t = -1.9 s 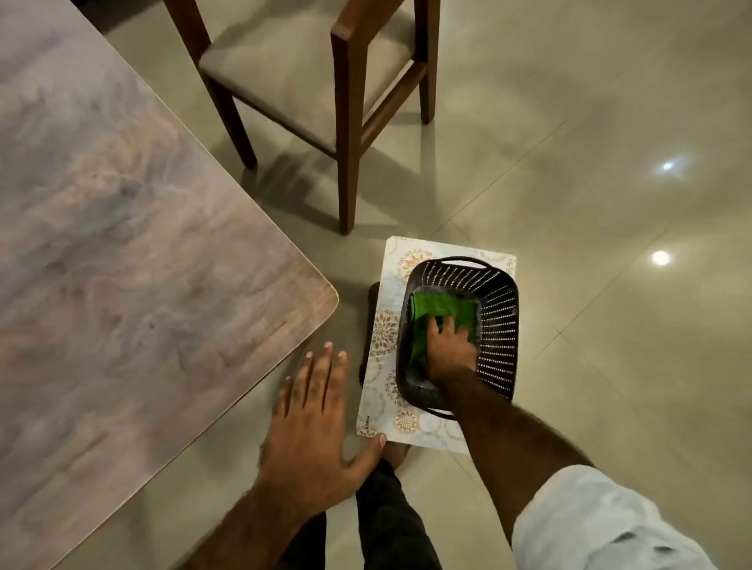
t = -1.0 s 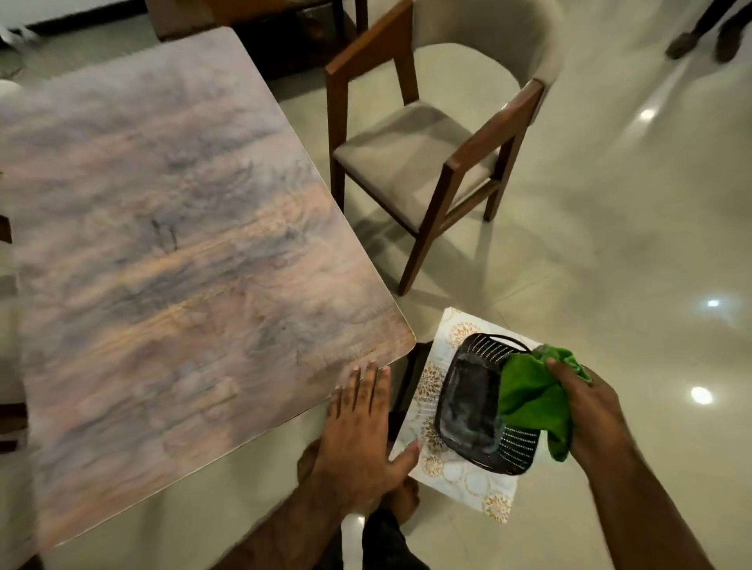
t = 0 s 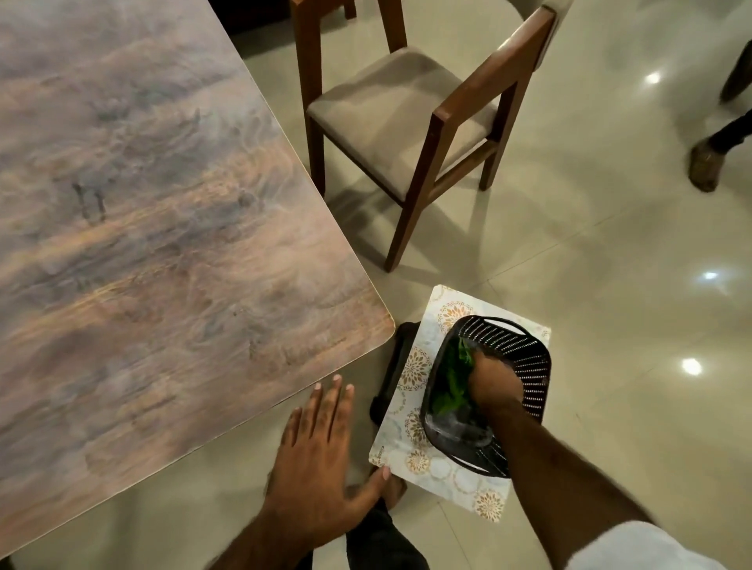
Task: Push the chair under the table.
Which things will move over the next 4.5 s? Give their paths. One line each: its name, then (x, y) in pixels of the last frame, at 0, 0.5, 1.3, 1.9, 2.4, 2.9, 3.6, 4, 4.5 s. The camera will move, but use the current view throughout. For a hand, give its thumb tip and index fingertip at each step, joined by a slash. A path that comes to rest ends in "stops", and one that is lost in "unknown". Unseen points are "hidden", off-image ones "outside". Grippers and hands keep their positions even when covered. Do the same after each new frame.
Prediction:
left hand: (390, 466)/(347, 384) (387, 476)/(350, 402) (391, 473)/(345, 392) unknown
right hand: (472, 378)/(472, 355) (458, 393)/(464, 365) (486, 399)/(482, 399) unknown

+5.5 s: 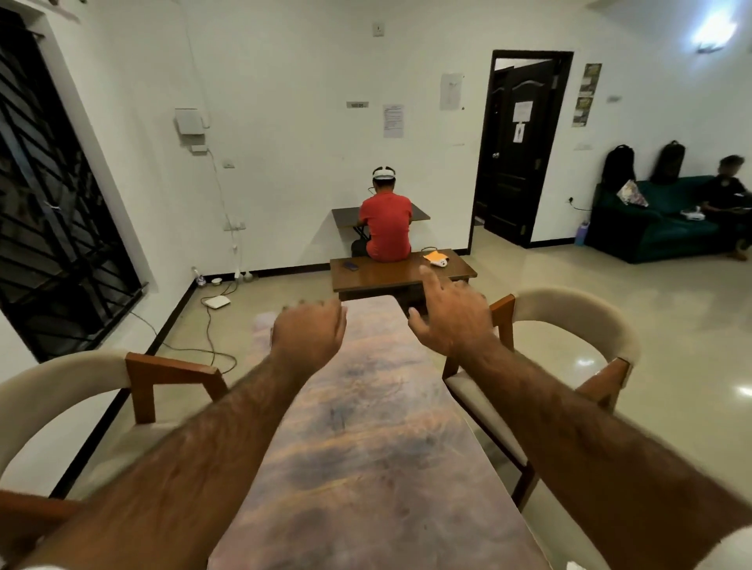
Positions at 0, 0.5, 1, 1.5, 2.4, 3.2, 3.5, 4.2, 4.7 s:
left hand: (342, 304)/(327, 315) (473, 416)/(458, 403) outside outside outside (684, 331)/(637, 315) (650, 317)/(609, 309) (633, 319)/(605, 326) (628, 318)/(607, 328)
right hand: (408, 307)/(425, 267) (564, 425)/(575, 435) outside outside outside (690, 308)/(679, 281) (646, 295)/(629, 271) (620, 297)/(580, 292) (598, 297)/(578, 307)

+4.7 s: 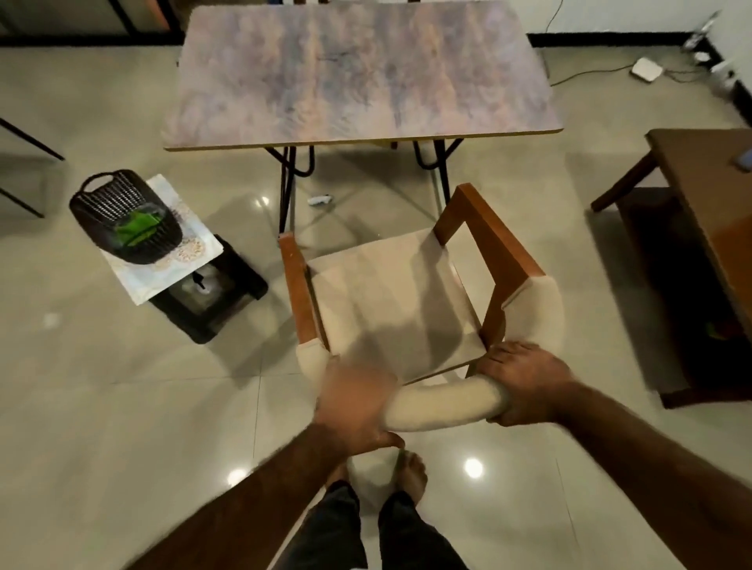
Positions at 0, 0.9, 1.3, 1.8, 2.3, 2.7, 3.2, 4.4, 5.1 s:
wooden armchair with beige cushion: (405, 311) (373, 286) (366, 264) (382, 230) (380, 224) (371, 223) (370, 216) (154, 198) (154, 198)
left hand: (404, 443)/(392, 380) (300, 381)/(314, 344) (291, 338)/(305, 307) (333, 307)/(338, 278) (325, 310)/(337, 275) (312, 307)/(325, 272) (320, 304)/(327, 270) outside outside
right hand: (491, 428)/(476, 376) (401, 384)/(410, 363) (381, 361)/(391, 333) (422, 314)/(426, 291) (424, 310)/(430, 289) (398, 300)/(402, 283) (399, 313)/(404, 286) outside/(17, 69) outside

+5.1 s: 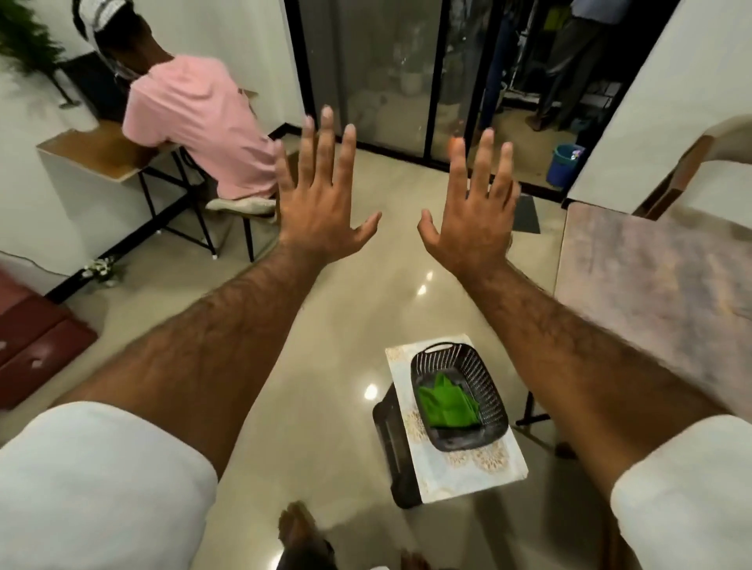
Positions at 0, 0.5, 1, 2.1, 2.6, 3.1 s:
left hand: (378, 212)/(342, 125) (338, 77)/outside (430, 54)/outside (597, 45)/outside (684, 53)/(711, 7) outside
right hand: (426, 210)/(469, 141) (385, 82)/(419, 10) (466, 60)/(507, 6) (622, 48)/(673, 14) (707, 60)/outside outside

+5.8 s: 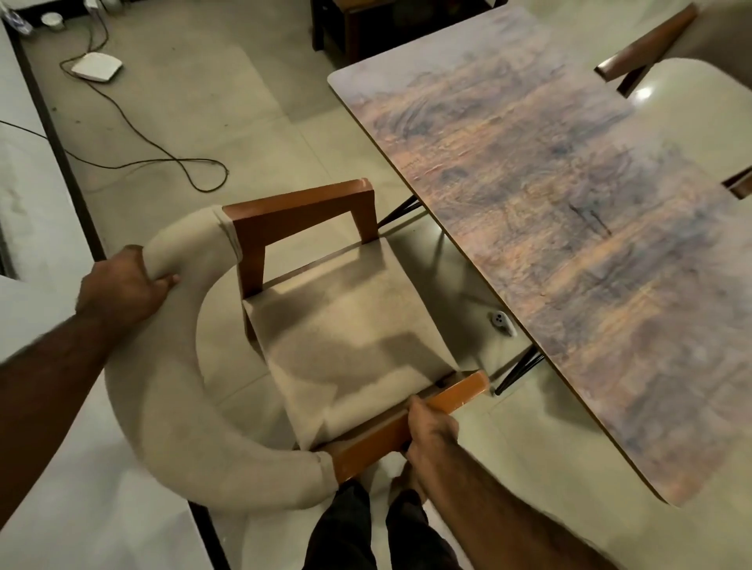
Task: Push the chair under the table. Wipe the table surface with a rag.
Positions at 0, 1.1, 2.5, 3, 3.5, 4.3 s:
wooden armchair with beige cushion: (305, 353) (337, 339) (358, 328) stops
left hand: (178, 280)/(141, 264) (224, 275)/(188, 269) (576, 300)/(547, 185) outside outside outside
right hand: (403, 396)/(413, 406) (454, 365)/(471, 374) (588, 310)/(690, 257) outside outside outside

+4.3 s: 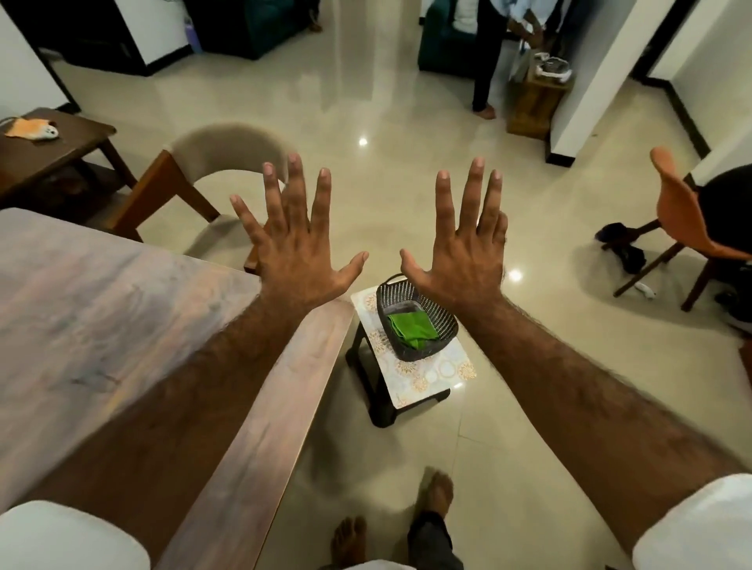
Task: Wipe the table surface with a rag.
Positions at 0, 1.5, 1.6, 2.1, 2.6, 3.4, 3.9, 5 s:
green rag: (412, 327) (402, 318) (403, 316) (422, 259) (310, 246) (277, 337) (304, 319) (273, 331)
left hand: (365, 250)/(314, 168) (406, 314)/(387, 295) (405, 312)/(385, 294) (389, 305)/(359, 289) (305, 342)/(263, 336) (286, 386)/(227, 366) stops
right hand: (405, 250)/(452, 173) (414, 330)/(409, 318) (414, 323)/(410, 315) (410, 246)/(412, 256) (299, 234)/(298, 242) (284, 369)/(264, 337) (306, 343)/(293, 311) (270, 357)/(253, 334)

